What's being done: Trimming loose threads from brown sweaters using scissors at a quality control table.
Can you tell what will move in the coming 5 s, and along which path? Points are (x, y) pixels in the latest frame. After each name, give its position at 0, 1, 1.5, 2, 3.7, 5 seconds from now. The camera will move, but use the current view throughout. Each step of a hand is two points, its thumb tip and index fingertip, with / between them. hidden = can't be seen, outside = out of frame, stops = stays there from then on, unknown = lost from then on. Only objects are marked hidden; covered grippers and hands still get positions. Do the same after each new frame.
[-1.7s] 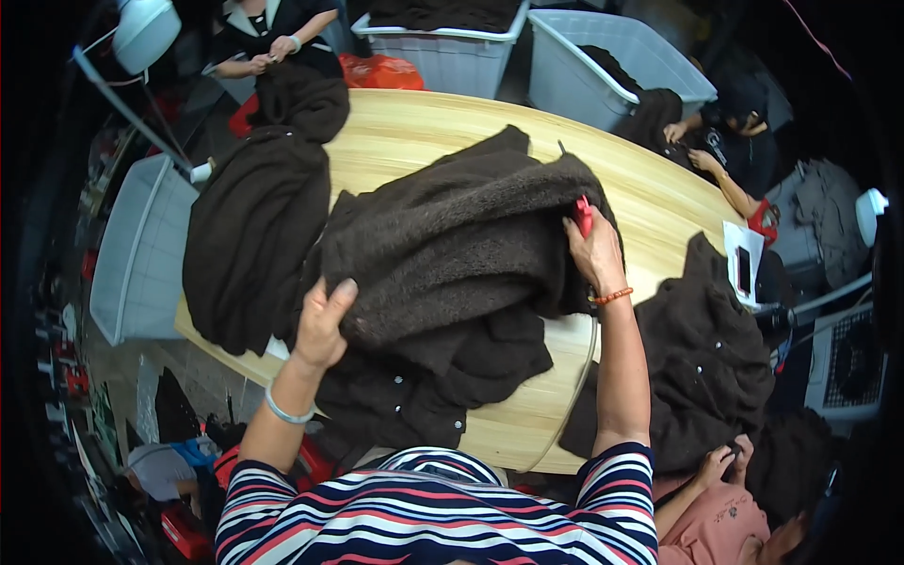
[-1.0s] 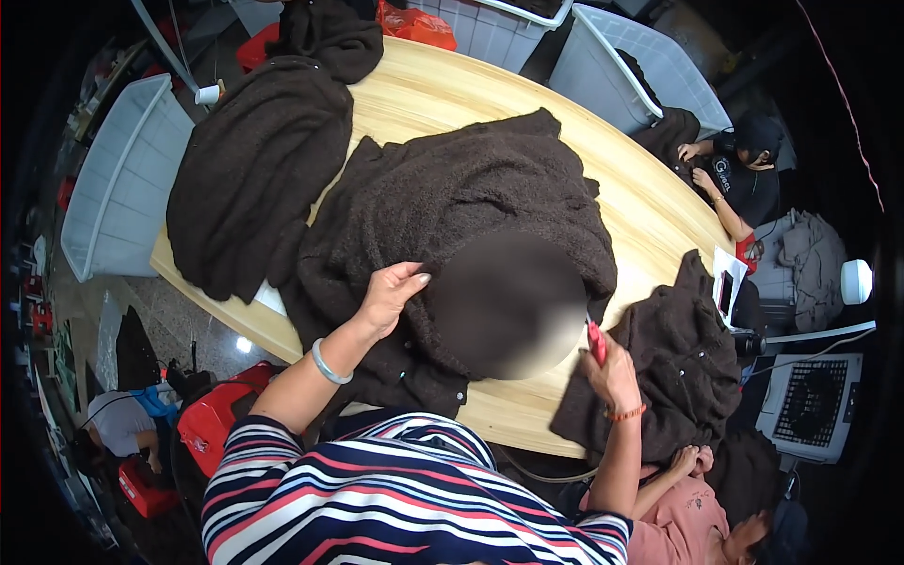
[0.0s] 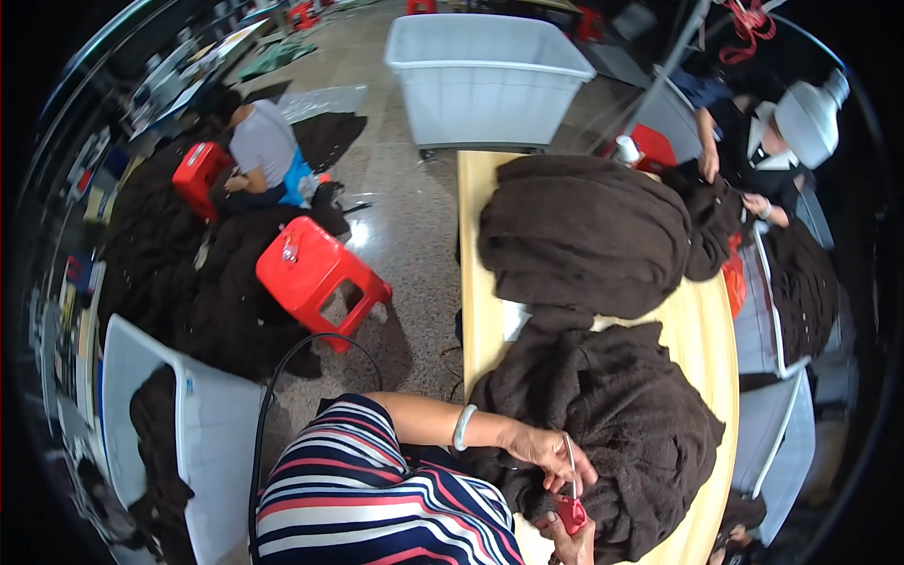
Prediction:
red-handled tool with metal tip: (571, 508) outside outside outside outside (540, 552)
brown buttoned knit sweater: (621, 445) (615, 436) (615, 436) (615, 436) (615, 436) (602, 447)
left hand: (571, 478)/(592, 479) outside outside outside (354, 525)/(381, 535) (596, 460)/(605, 448)
right hand: (549, 517)/(556, 506) (513, 564)/outside outside outside outside (534, 552)/(546, 553)

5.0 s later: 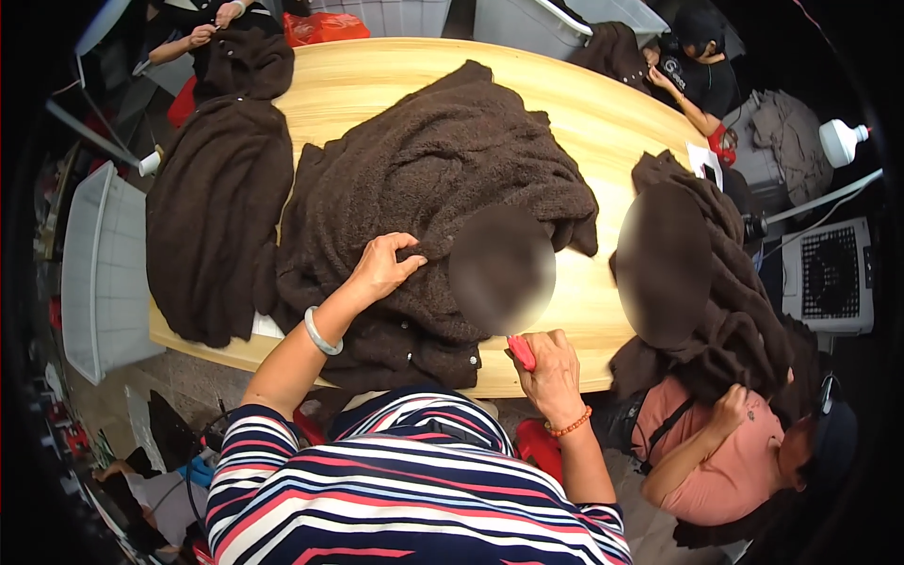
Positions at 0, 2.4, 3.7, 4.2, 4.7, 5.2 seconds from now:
red-handled tool with metal tip: (520, 349) (503, 385) (511, 369) (596, 345) (557, 337) (574, 349)
brown buttoned knit sweater: (452, 212) (448, 215) (445, 208) (435, 237) (433, 220) (442, 226)
left hand: (421, 260)/(413, 244) (438, 294)/(437, 286) (445, 253)/(464, 256) (471, 330)/(471, 321) (333, 269)/(316, 254) (476, 304)/(476, 290)
right hand: (519, 354)/(523, 343) (514, 398)/(518, 387) (524, 377)/(531, 372) (581, 350)/(589, 339) (550, 345)/(555, 332) (565, 357)/(573, 346)

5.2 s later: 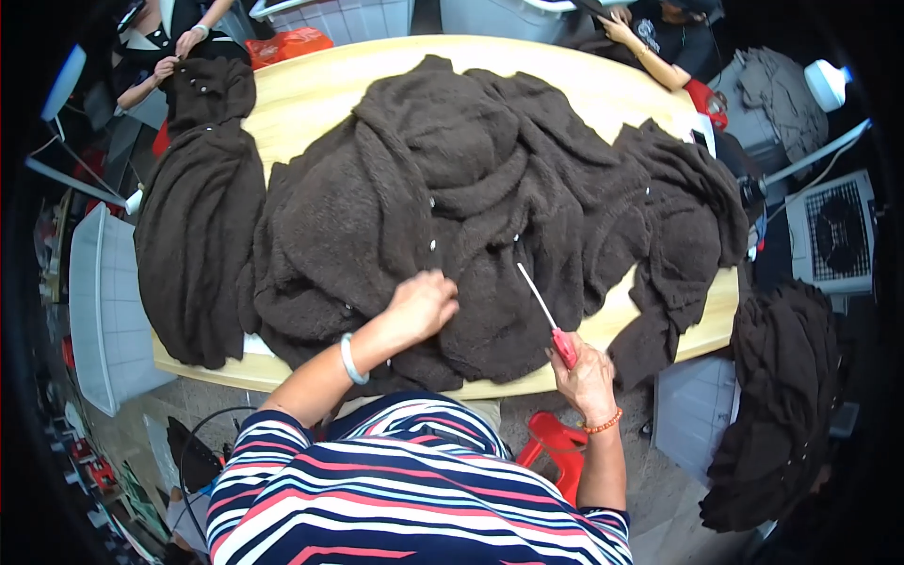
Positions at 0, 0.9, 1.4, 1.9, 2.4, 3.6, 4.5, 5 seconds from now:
red-handled tool with metal tip: (561, 343) (478, 293) (493, 300) (488, 314) (491, 328) (474, 362) (506, 352) (556, 349)
left hand: (452, 304)/(451, 289) (407, 204)/(411, 204) (443, 248)/(425, 228) (432, 241)/(426, 235) (428, 277)/(429, 255) (412, 310)/(415, 302) (347, 278)/(354, 269) (451, 327)/(461, 317)
right hand: (551, 352)/(559, 340) (484, 303)/(493, 297) (495, 312)/(503, 307) (494, 327)/(503, 325) (493, 340)/(503, 335) (484, 378)/(493, 373) (511, 365)/(518, 362) (553, 360)/(561, 362)

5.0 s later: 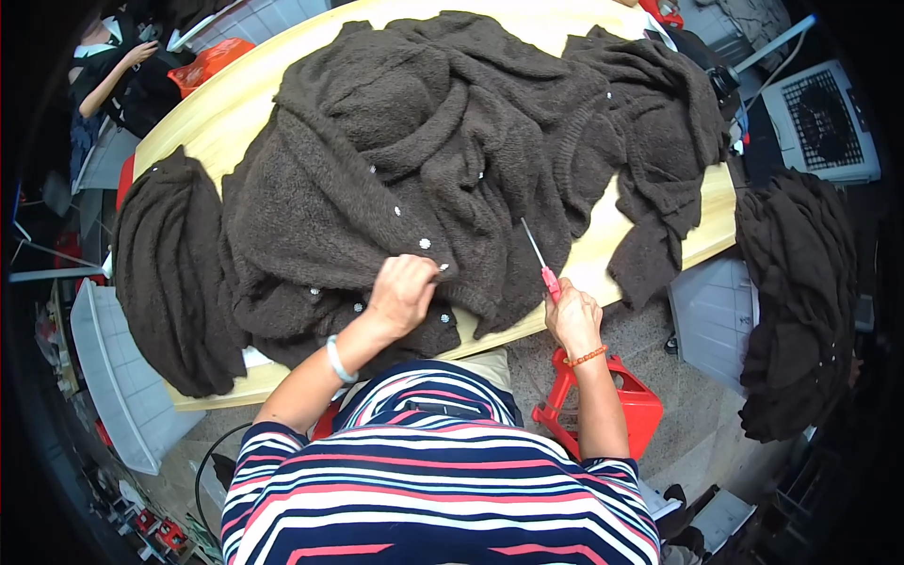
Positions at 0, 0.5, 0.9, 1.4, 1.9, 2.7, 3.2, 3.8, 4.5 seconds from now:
red-handled tool with metal tip: (549, 281) (555, 300) (527, 320) hidden hidden (689, 222) (594, 195) (528, 210) (480, 211)
brown buttoned knit sweater: (384, 184) (401, 180) (389, 188) (397, 295) (719, 141) (658, 158) stops
brown buttoned knit sweater: (551, 106) (551, 106) (551, 106) (551, 106) (551, 106) (505, 91) (356, 142) (329, 181) (341, 167)
left hand: (428, 285)/(433, 273) (479, 299)/(498, 276) (233, 229)/(222, 170) outside (791, 100)/(817, 72) (526, 149)/(538, 139) (240, 249)/(234, 231) (401, 189)/(406, 144) (370, 185)/(373, 151)
right hand: (549, 294)/(558, 294) (552, 311)/(562, 311) (529, 332)/(529, 315) (405, 293)/(381, 266) (692, 139)/(715, 111) (676, 222)/(679, 209) (585, 205)/(584, 187) (519, 225)/(516, 203) (477, 227)/(474, 203)

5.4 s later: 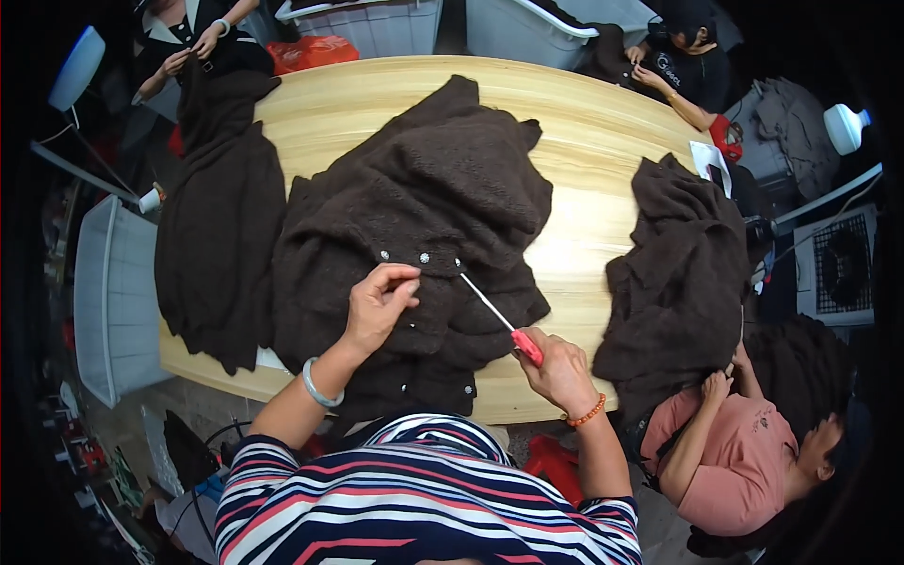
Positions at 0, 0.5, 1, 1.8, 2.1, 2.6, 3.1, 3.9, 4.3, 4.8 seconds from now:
red-handled tool with metal tip: (523, 342) (513, 337) (488, 332) (465, 331) (440, 311) (428, 314) (485, 326) (515, 272) (735, 112) (464, 331)
brown buttoned knit sweater: (424, 233) (414, 240) (411, 238) (410, 235) (409, 234) (401, 239) (411, 239) (377, 263) (359, 338) (416, 262)
left hand: (414, 286)/(416, 273) (377, 251)/(356, 252) (385, 259)/(363, 254) (318, 220)/(330, 226) (322, 227)/(327, 228) (361, 240)/(366, 248) (356, 202)/(358, 201) (276, 314)/(288, 286) (179, 416)/(212, 368) (271, 274)/(279, 264)
right hand: (519, 356)/(520, 336) (514, 351)/(515, 333) (490, 348)/(496, 335) (470, 343)/(472, 328) (446, 325)/(459, 318) (436, 328)/(439, 312) (486, 340)/(491, 325) (512, 299)/(496, 269) (701, 141)/(702, 82) (455, 358)/(465, 323)

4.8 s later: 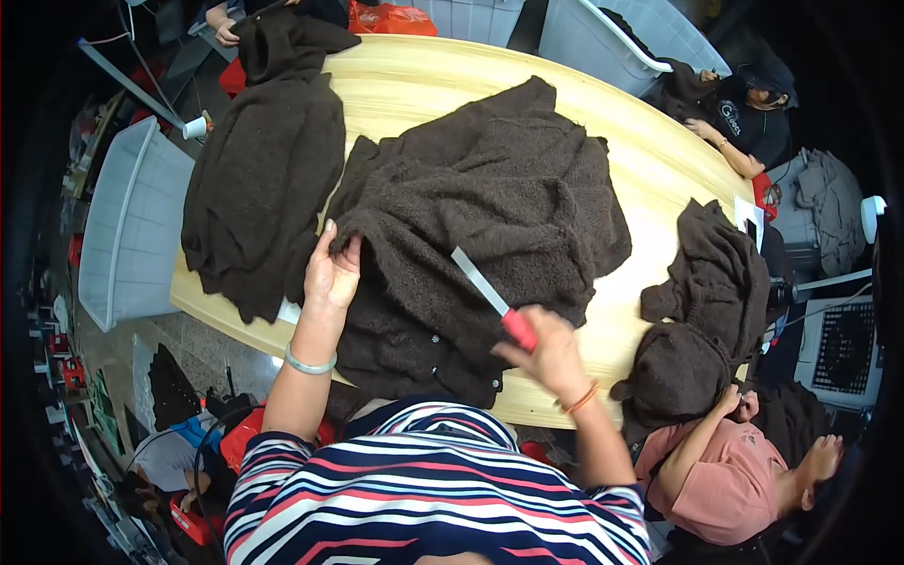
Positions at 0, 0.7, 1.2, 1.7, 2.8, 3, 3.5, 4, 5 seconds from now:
red-handled tool with metal tip: (516, 325) (645, 314) (599, 322) (487, 240) (506, 287) (503, 305) (513, 323) (495, 326) (475, 370)
brown buttoned knit sweater: (473, 247) (506, 244) (488, 235) (480, 234) (491, 233) (492, 238) (493, 248) (507, 250) (485, 260)
left hand: (327, 225)/(338, 216) (353, 165)/(363, 164) (525, 282)/(538, 247) (519, 287)/(538, 254) (428, 190)/(432, 188) (424, 201)/(428, 194) (431, 224)/(433, 219) (421, 240)/(428, 236) (433, 277)/(430, 225)
right hand: (499, 349)/(518, 317) (623, 327)/(625, 316) (589, 330)/(600, 318) (494, 256)/(506, 241) (499, 307)/(514, 298) (500, 319)/(515, 310) (507, 340)/(521, 330) (498, 347)/(514, 339) (482, 384)/(494, 372)

